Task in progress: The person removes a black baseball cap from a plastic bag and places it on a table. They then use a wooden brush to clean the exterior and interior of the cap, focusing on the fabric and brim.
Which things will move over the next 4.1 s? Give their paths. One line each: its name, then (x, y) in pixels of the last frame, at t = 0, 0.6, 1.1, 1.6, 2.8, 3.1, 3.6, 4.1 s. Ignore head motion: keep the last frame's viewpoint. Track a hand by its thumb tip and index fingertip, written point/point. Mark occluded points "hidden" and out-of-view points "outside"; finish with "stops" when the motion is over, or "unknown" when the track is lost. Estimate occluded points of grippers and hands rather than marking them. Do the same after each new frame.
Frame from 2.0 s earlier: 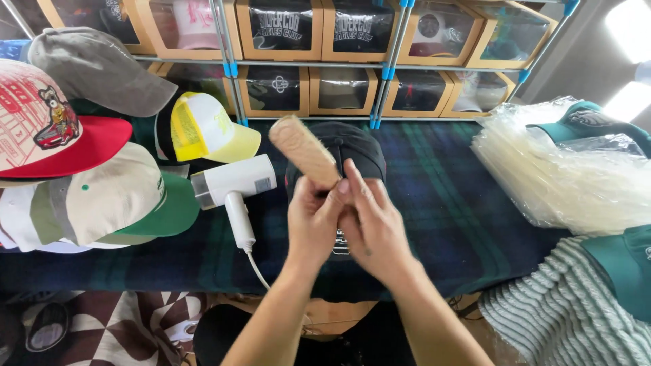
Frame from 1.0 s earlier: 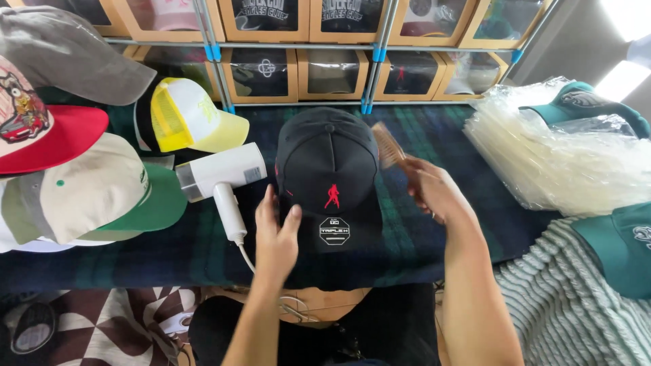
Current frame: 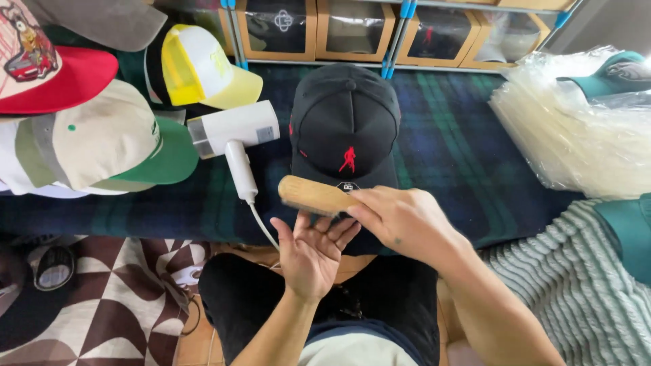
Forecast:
wooden brush: (318, 196) (299, 188) (399, 177) (401, 189) (340, 182) (431, 156) (427, 149) (402, 113)
left hand: (274, 221)/(313, 192) (290, 221)/(320, 199) (308, 208)/(326, 200) (317, 207)/(324, 195) (332, 210)/(332, 196) (331, 208)/(331, 197) (331, 210)/(335, 199) (333, 209)/(335, 201)
right hand: (354, 205)/(349, 196) (335, 197)/(332, 194) (436, 196)/(437, 186) (435, 205)/(431, 201) (377, 187)/(375, 179) (452, 176)/(455, 163) (451, 170)/(450, 159) (428, 144)/(435, 130)

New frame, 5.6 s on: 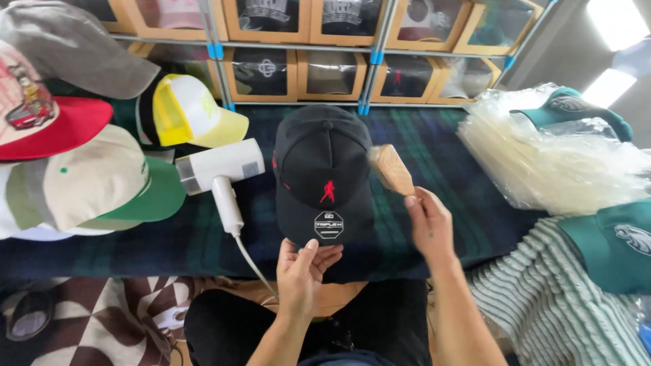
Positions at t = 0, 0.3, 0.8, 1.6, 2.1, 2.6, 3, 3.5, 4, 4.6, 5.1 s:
wooden brush: (394, 171) (386, 150) (394, 164) (376, 147) (346, 104) (377, 162) (377, 169) (361, 119) (389, 148) (414, 116) (336, 101)
black cap with red logo: (324, 174) (328, 175) (326, 176) (325, 176) (329, 178) (332, 172) (330, 173) (331, 174) (331, 175) (339, 174) (332, 172)
left hand: (314, 241)/(312, 235) (316, 241)/(314, 236) (314, 242)/(311, 238) (314, 241)/(310, 242) (331, 147)/(317, 130) (323, 136)/(312, 118) (321, 137)/(311, 120) (319, 136)/(310, 122) (321, 137)/(312, 123) (342, 140)/(328, 130) (332, 112)/(325, 102)
right hand: (409, 199)/(410, 192) (397, 171)/(389, 186) (402, 193)/(393, 192) (385, 171)/(378, 160) (370, 118)/(366, 115) (379, 167)/(378, 166) (382, 176)/(377, 171) (381, 127)/(376, 139) (401, 179)/(397, 167) (411, 164)/(420, 157) (345, 150)/(346, 132)

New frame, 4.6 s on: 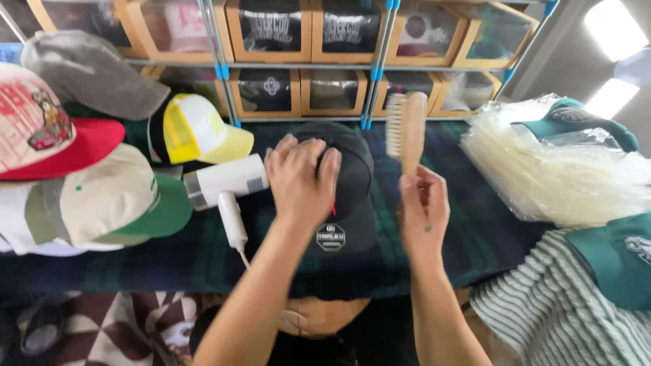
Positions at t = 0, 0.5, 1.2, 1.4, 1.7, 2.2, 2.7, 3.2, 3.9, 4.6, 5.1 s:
wooden brush: (409, 131) (332, 118) (302, 111) (295, 109) (278, 136) (267, 187) (283, 125) (265, 158) (264, 166) (282, 173) (264, 195)
black cap with red logo: (336, 189) (328, 186) stops
left hand: (337, 156)/(324, 146) (327, 129)/(322, 119) (269, 161)/(258, 167) (274, 120)/(277, 115) (262, 158)/(262, 146) (264, 199)/(268, 215) (265, 151)/(264, 152) (256, 166)/(254, 166) (250, 168)/(245, 181) (280, 205)/(267, 183) (257, 216)/(257, 217)
right hand: (407, 178)/(416, 171) (341, 165)/(343, 148) (345, 160)/(342, 151) (361, 129)/(360, 122) (336, 128)/(332, 123) (340, 128)/(333, 123) (351, 127)/(344, 122) (348, 129)/(342, 125) (352, 132)/(345, 127) stops

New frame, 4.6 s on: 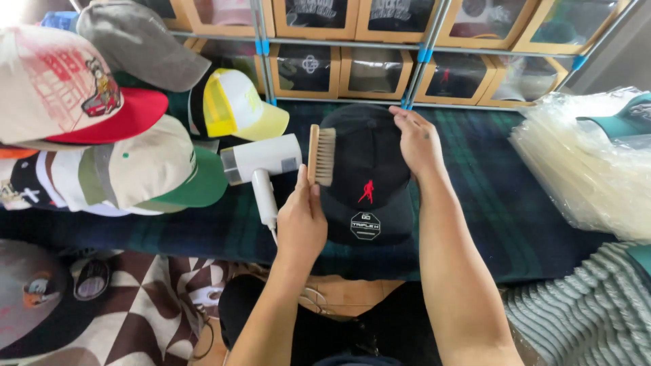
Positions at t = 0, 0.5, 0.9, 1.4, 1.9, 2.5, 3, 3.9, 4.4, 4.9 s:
wooden brush: (319, 157) (298, 177) (298, 151) (356, 88) (328, 111) (311, 133) (297, 148) (339, 148) (370, 135) (329, 189)
left hand: (316, 189)/(303, 165) (290, 198)/(289, 199) (287, 168)/(284, 167) (334, 108)/(334, 102) (309, 108)/(301, 122) (293, 144)/(289, 149) (293, 176)/(293, 167) (326, 240)/(307, 220) (334, 236)/(334, 216) (335, 233)/(335, 213)
right hand: (397, 117)/(389, 107) (397, 119)/(389, 109) (399, 117)/(390, 106) (401, 121)/(392, 110) (403, 119)/(396, 111) (407, 117)/(402, 107) (407, 122)/(400, 111) (383, 186)/(381, 153) (402, 169)/(408, 141) (369, 212)/(359, 188)

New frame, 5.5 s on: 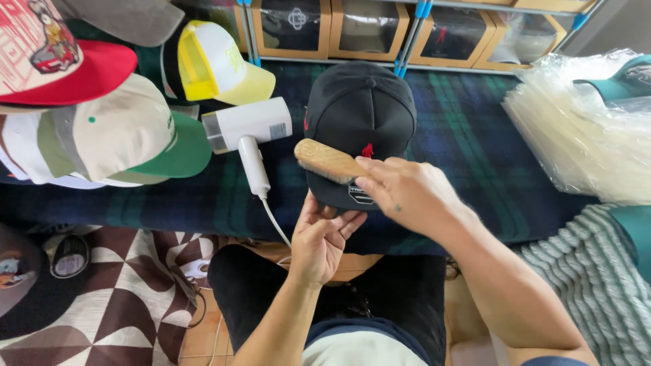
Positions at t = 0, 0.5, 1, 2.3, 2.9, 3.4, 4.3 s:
wooden brush: (330, 162) (437, 183) (317, 206) (370, 190) (371, 123) (424, 124) (393, 38)
left hand: (342, 218)/(322, 176) (332, 208)/(329, 180) (286, 216)/(318, 195) (337, 205)/(344, 200) (341, 202)/(352, 197) (338, 214)/(351, 233) (341, 71)/(333, 57)
right hand: (362, 178)/(356, 162) (471, 208)/(472, 194) (353, 220)/(343, 203) (412, 191)/(412, 188) (405, 156)/(409, 131) (435, 148)/(429, 171) (424, 63)/(421, 48)

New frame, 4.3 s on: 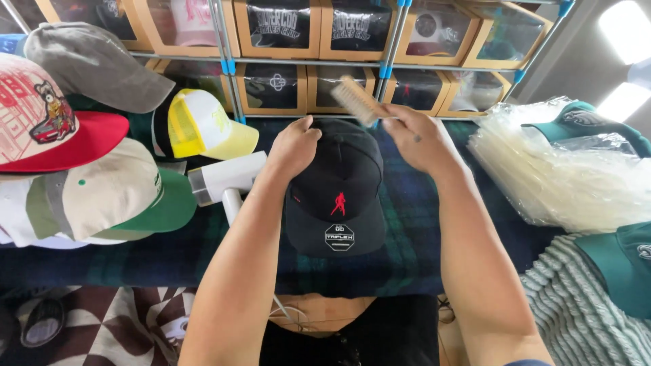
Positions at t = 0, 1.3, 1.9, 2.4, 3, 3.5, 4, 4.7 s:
wooden brush: (359, 102) (362, 128) (343, 122) (359, 129) (402, 150) (392, 153) (385, 141) (383, 149)
left hand: (317, 129)/(310, 117) (301, 128)/(304, 138) stops
right hand: (387, 122)/(384, 109) (383, 139)/(379, 147) (373, 137)/(366, 131) (389, 147)/(384, 136) (416, 177)/(409, 168) (401, 183)/(394, 173) (397, 166)/(393, 159) (396, 191)/(399, 172)

